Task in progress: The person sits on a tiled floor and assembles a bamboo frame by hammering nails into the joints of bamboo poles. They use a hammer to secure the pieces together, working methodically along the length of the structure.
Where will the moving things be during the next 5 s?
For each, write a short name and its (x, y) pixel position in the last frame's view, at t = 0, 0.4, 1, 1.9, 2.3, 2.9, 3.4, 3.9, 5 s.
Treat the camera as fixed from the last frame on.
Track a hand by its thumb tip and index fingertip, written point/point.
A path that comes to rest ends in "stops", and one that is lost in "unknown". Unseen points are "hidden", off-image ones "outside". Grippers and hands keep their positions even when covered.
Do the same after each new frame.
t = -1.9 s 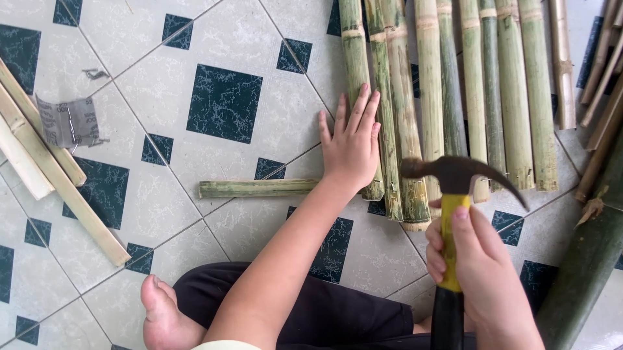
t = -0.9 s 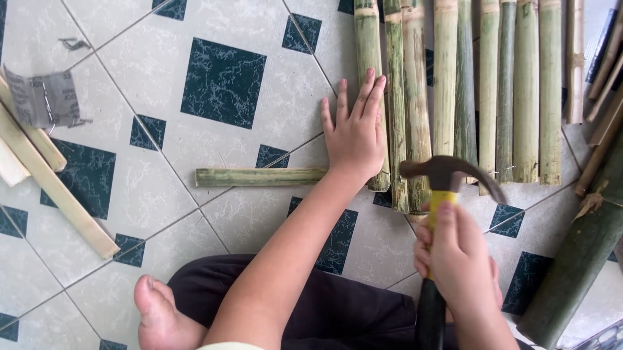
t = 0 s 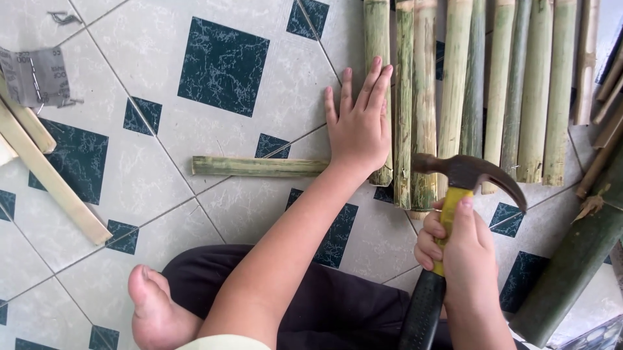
claw hammer with yellow and black handle: (448, 233) (435, 238) (430, 269) (381, 241) (381, 241) (396, 242) (402, 240) (400, 237) (390, 237)
pale green bamboo slat: (378, 53) (376, 58) (378, 54) (383, 60) (384, 65) (381, 63) (385, 56) (379, 63) (380, 60)
left hand: (383, 105)/(388, 67) (383, 104)/(386, 68) (392, 99)/(396, 66) (393, 106)/(406, 72) (392, 99)/(409, 72) (390, 105)/(403, 66) (397, 82)/(365, 28) (377, 85)/(365, 68) (394, 83)/(389, 43)
right hand: (465, 199)/(436, 202) (449, 209)/(425, 214) (451, 241)/(436, 210) (415, 217)/(384, 220) (414, 218)/(382, 223) (429, 221)/(400, 225) (441, 213)/(410, 218) (438, 208)/(406, 214) (422, 209)/(390, 216)

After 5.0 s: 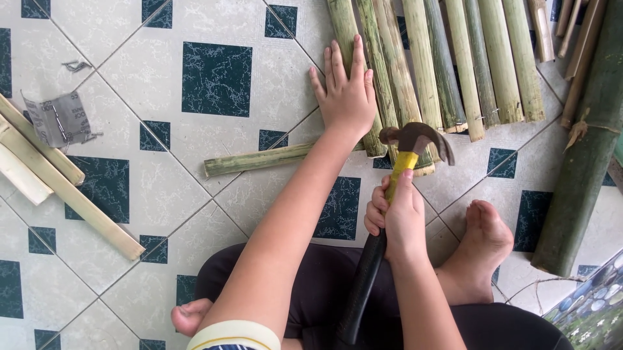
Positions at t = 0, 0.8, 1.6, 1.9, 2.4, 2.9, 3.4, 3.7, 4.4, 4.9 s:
claw hammer with yellow and black handle: (388, 201) (387, 211) (399, 215) (381, 216) (386, 210) (406, 209) (378, 208) (382, 206) (395, 205) (391, 206)
left hand: (368, 71)/(356, 38) (364, 69)/(356, 36) (363, 71)/(354, 39) (360, 72)/(351, 39) (359, 69)/(350, 37) stops
right hand: (411, 170)/(385, 183) (408, 184)/(382, 195) (429, 185)/(401, 195) (402, 181)/(376, 198) (408, 179)/(384, 193) (432, 183)/(405, 192) (392, 177)/(371, 195) (397, 176)/(374, 191) (403, 174)/(391, 192) (408, 174)/(384, 191)

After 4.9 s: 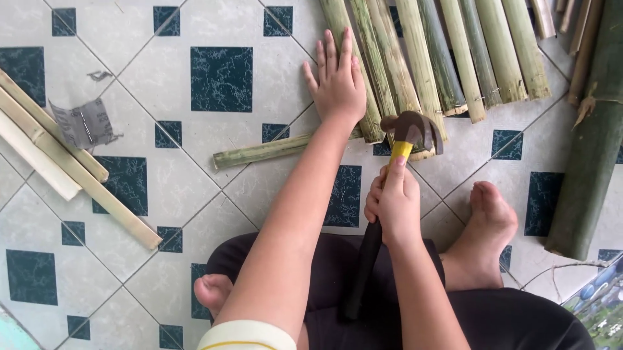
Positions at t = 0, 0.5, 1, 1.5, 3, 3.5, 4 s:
claw hammer with yellow and black handle: (388, 190) (387, 187) (377, 199) (380, 195) (398, 187) (375, 194) (385, 189)
left hand: (354, 61)/(347, 31) (357, 63)/(358, 36) (360, 63)/(352, 32) (356, 63)/(352, 35) stops
right hand: (403, 157)/(381, 176) (405, 154)/(381, 172) (380, 165)/(366, 190) (389, 163)/(373, 185) (406, 159)/(387, 179) (380, 161)/(365, 184) (395, 154)/(376, 176)

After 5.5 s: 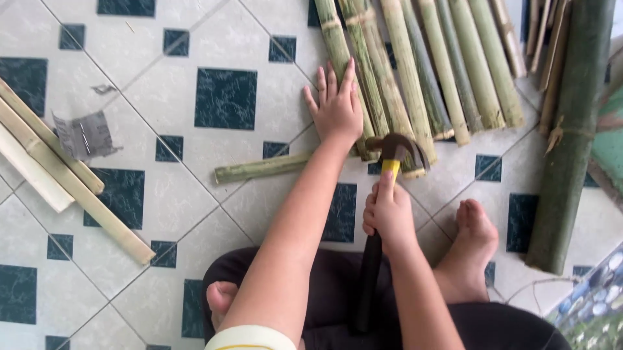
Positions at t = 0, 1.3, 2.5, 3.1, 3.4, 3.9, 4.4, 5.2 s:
claw hammer with yellow and black handle: (382, 206) (381, 203) (386, 198) (409, 202) (393, 197) (390, 197) (390, 199) (403, 196)
right hand: (390, 171)/(376, 197) (383, 167)/(375, 195) (385, 161)/(376, 191) (458, 201)/(461, 193) (390, 162)/(382, 191) (385, 161)/(381, 192) (384, 164)/(381, 195) (406, 160)/(391, 194)

